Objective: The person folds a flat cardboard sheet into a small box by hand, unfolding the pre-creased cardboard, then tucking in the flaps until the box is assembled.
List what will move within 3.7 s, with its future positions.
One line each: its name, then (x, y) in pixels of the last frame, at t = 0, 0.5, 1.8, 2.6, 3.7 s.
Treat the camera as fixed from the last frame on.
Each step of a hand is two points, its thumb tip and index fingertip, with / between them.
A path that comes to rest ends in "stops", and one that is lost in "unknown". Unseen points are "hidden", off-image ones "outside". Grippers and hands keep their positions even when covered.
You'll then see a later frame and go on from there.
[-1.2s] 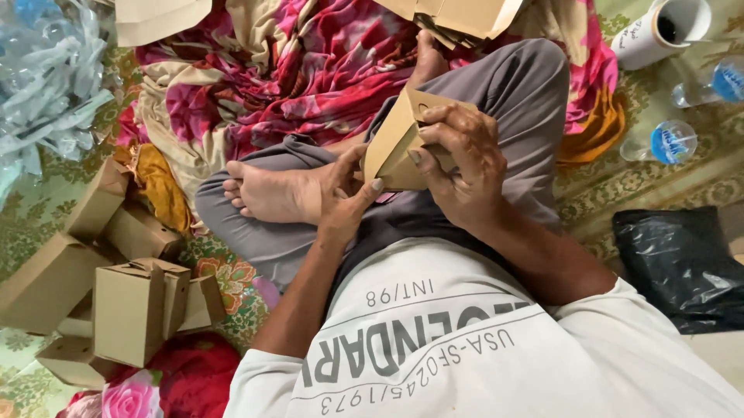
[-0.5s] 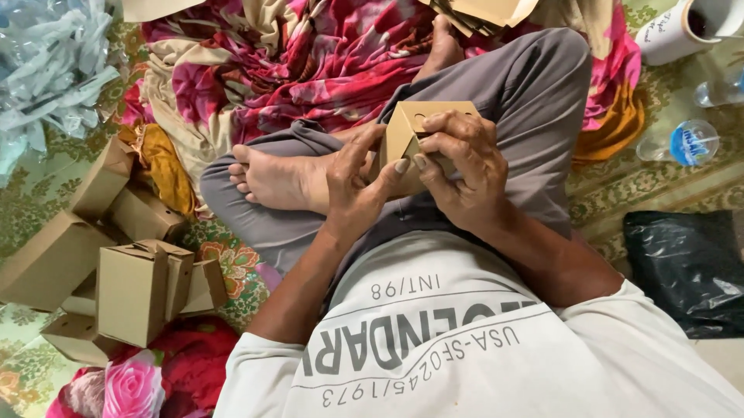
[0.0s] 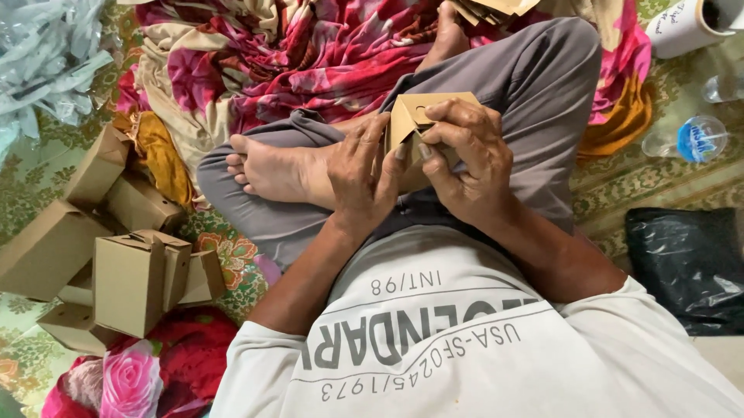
small brown cardboard box: (428, 138) (426, 139) (425, 163) (415, 138) (391, 164)
left hand: (402, 148)/(388, 112) (414, 147)/(392, 112) (405, 159)/(397, 114) (352, 145)/(357, 115) (341, 139)/(361, 126)
right hand: (421, 143)/(423, 138) (420, 134)/(422, 130) (430, 130)/(412, 104) (452, 90)/(435, 62) (431, 108)/(416, 104)

